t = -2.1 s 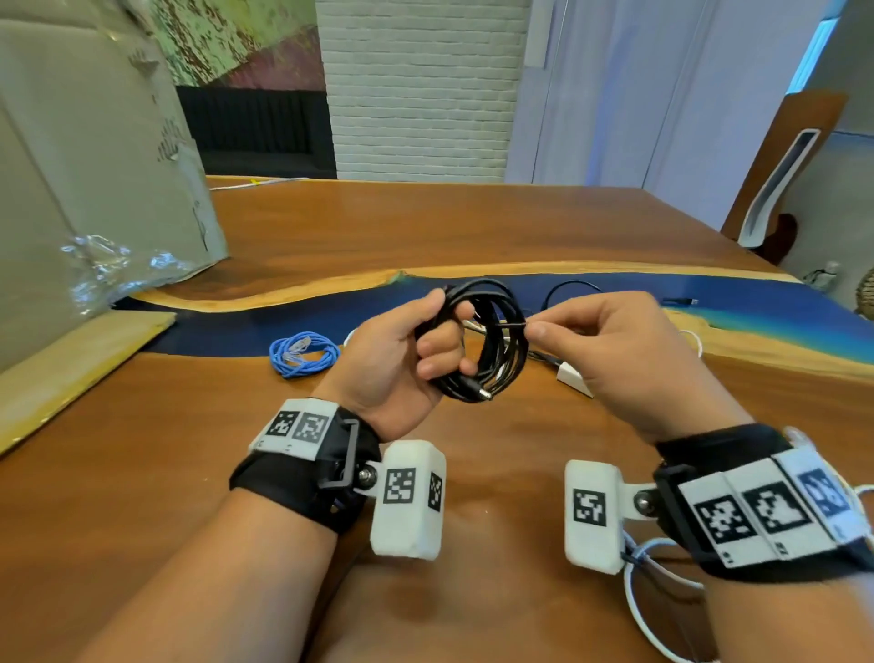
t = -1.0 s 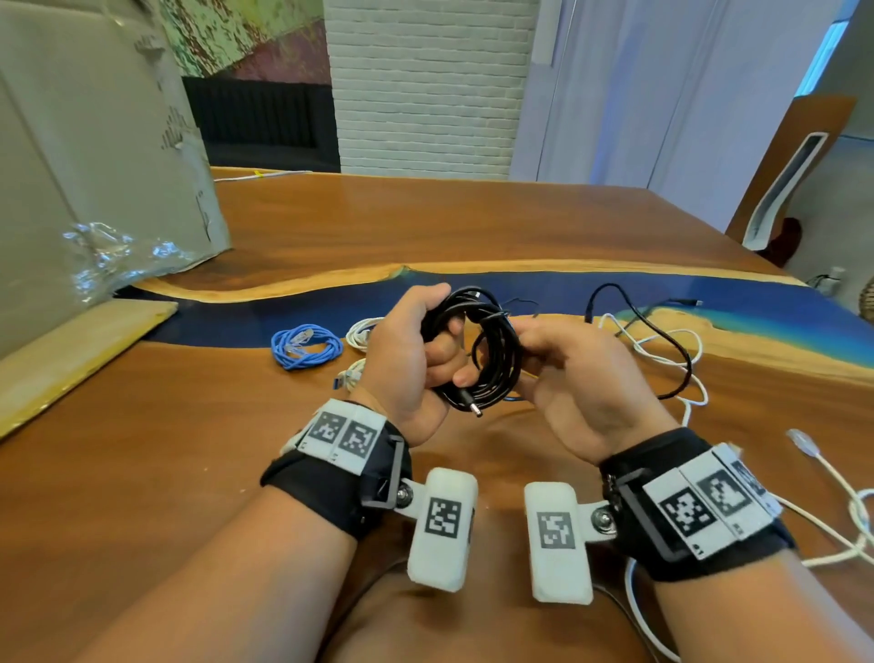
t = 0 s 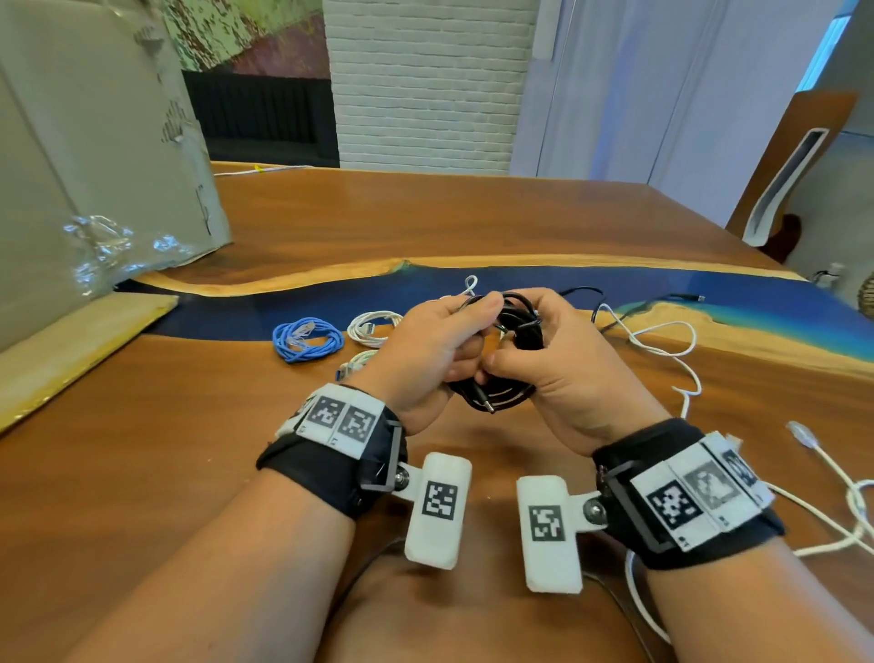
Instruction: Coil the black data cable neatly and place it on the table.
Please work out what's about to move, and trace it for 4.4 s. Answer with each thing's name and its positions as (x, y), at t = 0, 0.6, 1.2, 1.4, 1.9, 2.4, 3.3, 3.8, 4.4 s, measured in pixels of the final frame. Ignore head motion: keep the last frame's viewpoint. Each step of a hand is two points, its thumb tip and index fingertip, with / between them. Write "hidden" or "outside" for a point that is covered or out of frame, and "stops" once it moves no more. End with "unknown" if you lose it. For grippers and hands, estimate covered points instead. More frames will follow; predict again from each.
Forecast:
thick black coiled cable: (497, 350) (477, 325) (483, 325) (480, 327) (475, 330) (484, 330) (470, 307) (484, 310) (524, 314)
left hand: (491, 299)/(490, 332) (473, 284)/(470, 313) (458, 270)/(460, 307) (450, 271)/(453, 311) (438, 274)/(447, 311) (453, 273)/(458, 312) (417, 241)/(449, 287) (461, 244)/(459, 305) (505, 292)/(513, 329)
right hand: (483, 362)/(492, 311) (514, 315)/(521, 288) (708, 220)/(721, 180) (714, 219)/(737, 179) (728, 271)/(748, 236) (537, 303)/(540, 281) (517, 312)/(507, 313) (498, 330)/(482, 325) (543, 305)/(529, 299)

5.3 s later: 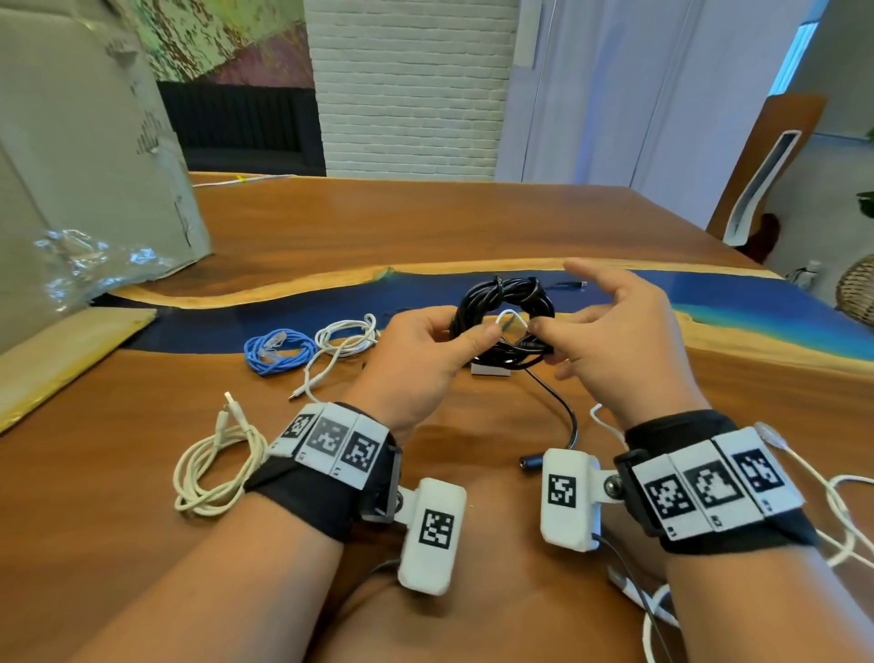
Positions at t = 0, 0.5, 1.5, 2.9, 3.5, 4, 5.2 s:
thick black coiled cable: (504, 321) (467, 307) (478, 281) (501, 302) (486, 305) (464, 278) (499, 291)
left hand: (497, 324)/(504, 331) (452, 296)/(456, 327) (463, 291)/(486, 313) (483, 317)/(481, 319) (461, 307)/(467, 319) (440, 284)/(448, 296) (486, 309)/(507, 317)
right hand: (534, 320)/(568, 259) (586, 283)/(593, 281) (515, 315)/(486, 289) (533, 320)/(550, 274) (561, 295)/(550, 282) (558, 306)/(544, 305) (504, 304)/(494, 306)

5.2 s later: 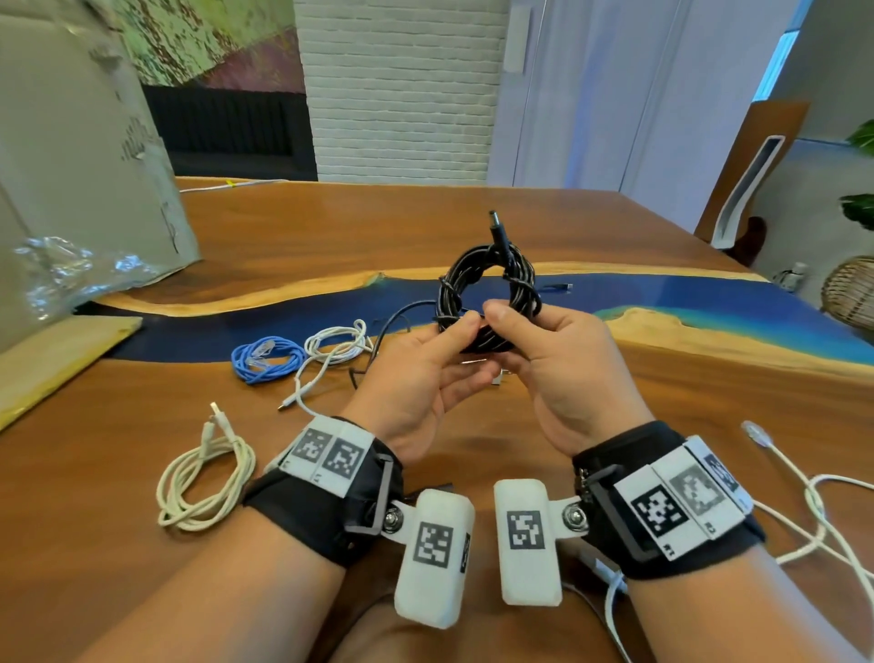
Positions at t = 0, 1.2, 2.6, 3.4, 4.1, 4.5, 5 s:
thick black coiled cable: (488, 298) (468, 291) (476, 298) (486, 298) (490, 318) (515, 320) (507, 308)
left hand: (475, 317)/(495, 324) (451, 297)/(464, 311) (435, 294)/(462, 302) (462, 313)/(483, 314) (463, 327)/(474, 347) (485, 334)/(502, 340) (482, 325)/(488, 321)
right hand: (493, 311)/(483, 313) (512, 324)/(514, 273) (553, 302)/(552, 309) (539, 292)/(524, 304) (511, 323)/(528, 274) (520, 304)/(517, 256) (523, 307)/(584, 244)

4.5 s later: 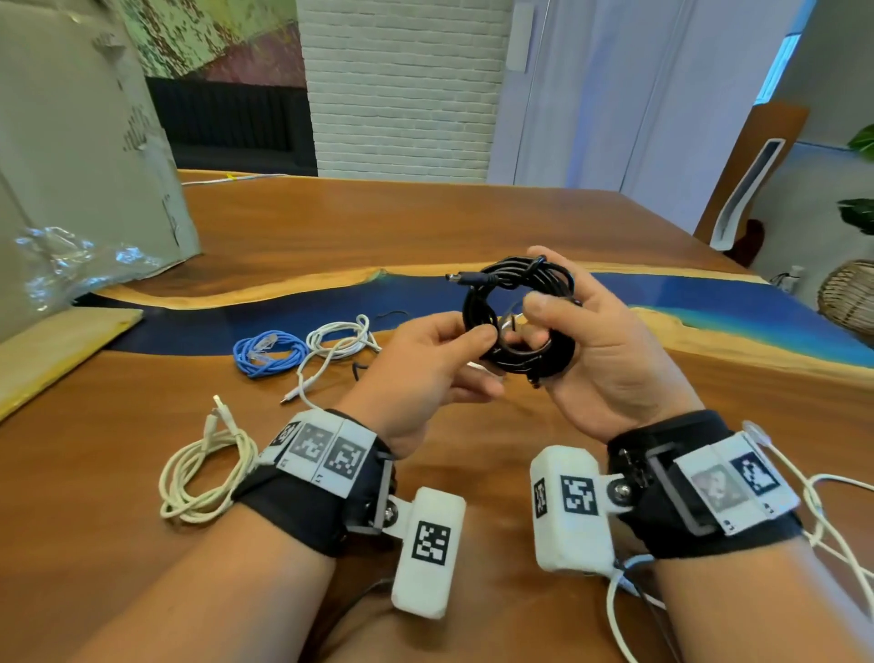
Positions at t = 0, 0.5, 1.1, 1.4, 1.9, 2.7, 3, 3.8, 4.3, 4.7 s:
thick black coiled cable: (519, 317) (511, 305) (485, 300) (465, 279) (469, 278) (485, 292) (488, 299) (492, 308) (521, 283) (481, 292)
left hand: (489, 332)/(506, 337) (486, 322)/(492, 318) (455, 302)/(466, 322) (437, 292)/(456, 308) (456, 308)/(479, 312) (453, 287)/(482, 324) (454, 293)/(476, 326) (463, 329)/(437, 301) (430, 298)/(439, 280) (430, 336)/(467, 306)
right hand: (525, 301)/(522, 253) (528, 305)/(588, 243) (543, 298)/(532, 281) (532, 309)/(524, 297) (522, 300)/(507, 287) (508, 311)/(508, 293) (504, 317)/(507, 286) (494, 325)/(493, 305) (525, 301)/(526, 280) (506, 310)/(493, 287)

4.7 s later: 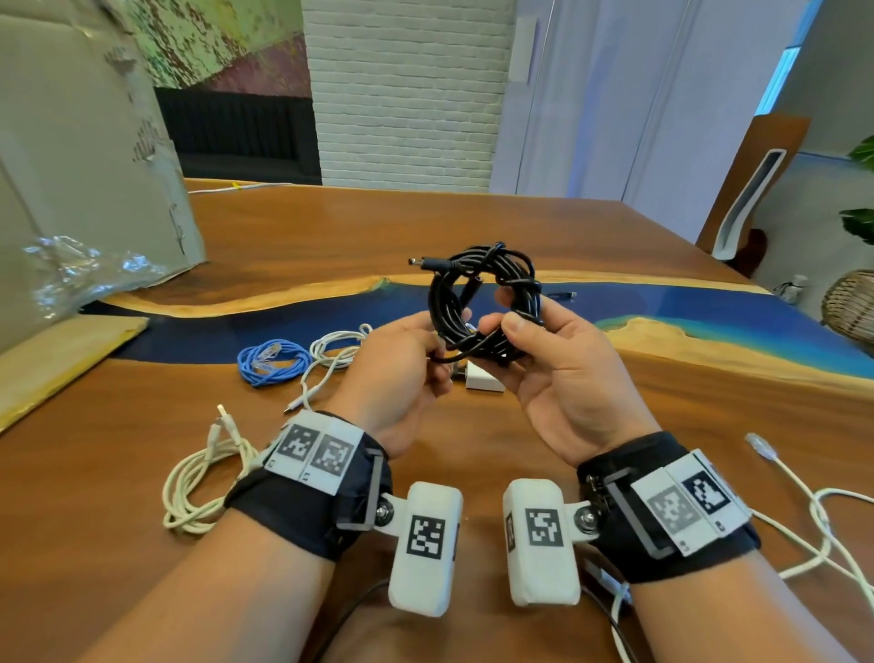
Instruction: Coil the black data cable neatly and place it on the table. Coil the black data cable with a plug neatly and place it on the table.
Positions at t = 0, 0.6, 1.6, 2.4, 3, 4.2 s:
thick black coiled cable: (485, 303) (485, 320) (512, 379) (187, 370) (252, 402) (258, 399)
thin black cable with white plug: (478, 377) (478, 377) (478, 377) (478, 377) (478, 377) (543, 372)
loose thin white cable: (315, 377) (315, 377) (315, 377) (315, 377) (315, 377) (532, 386)
left hand: (434, 346)/(471, 317) (452, 308)/(477, 311) (485, 343)/(512, 330) (174, 340)/(186, 333) (228, 362)/(226, 366) (546, 328)/(553, 317)
right hand: (510, 321)/(497, 299) (497, 331)/(500, 306) (544, 290)/(545, 318) (485, 323)/(480, 310) (500, 322)/(495, 312) (551, 363)/(543, 316)

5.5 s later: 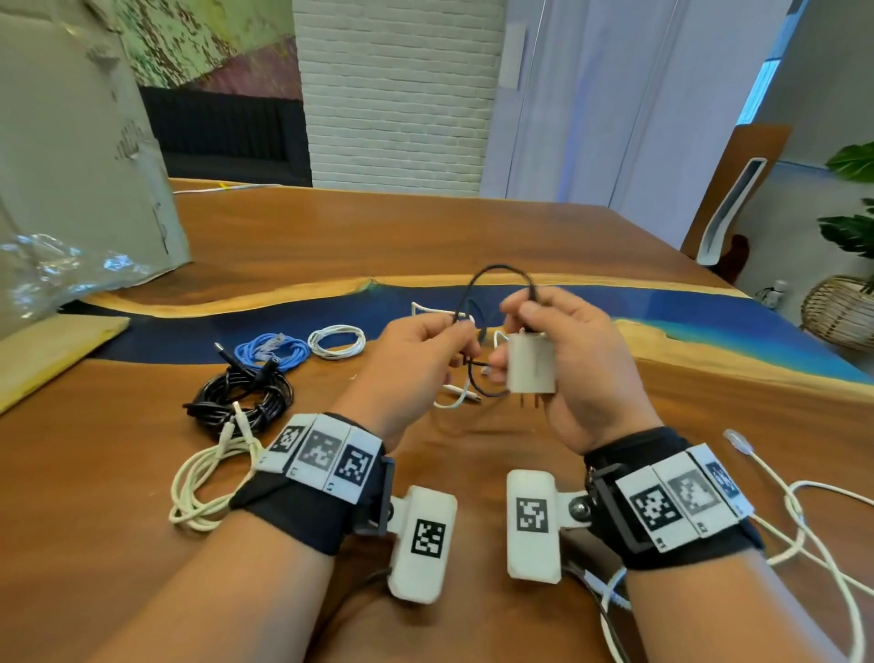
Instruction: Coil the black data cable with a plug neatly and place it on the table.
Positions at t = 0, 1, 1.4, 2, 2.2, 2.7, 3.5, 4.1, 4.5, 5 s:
thin black cable with white plug: (500, 335) (513, 344) (490, 375) (511, 407) (516, 390) (478, 359) (463, 354) (461, 357) (476, 366) (463, 345)
left hand: (469, 322)/(475, 357) (416, 321)/(431, 285) (436, 318)/(454, 294) (505, 356)/(494, 361) (484, 336)/(480, 359) (434, 295)/(443, 314) (437, 291)/(465, 292) (429, 308)/(464, 301) (447, 301)/(500, 306) (424, 280)/(473, 271)
right hand: (522, 303)/(503, 306) (650, 263)/(629, 276) (538, 295)/(523, 322) (520, 302)/(510, 326) (559, 282)/(544, 304) (620, 309)/(615, 271) (570, 296)/(574, 302) (594, 292)/(597, 288) (515, 320)/(498, 293) (508, 319)/(497, 313)

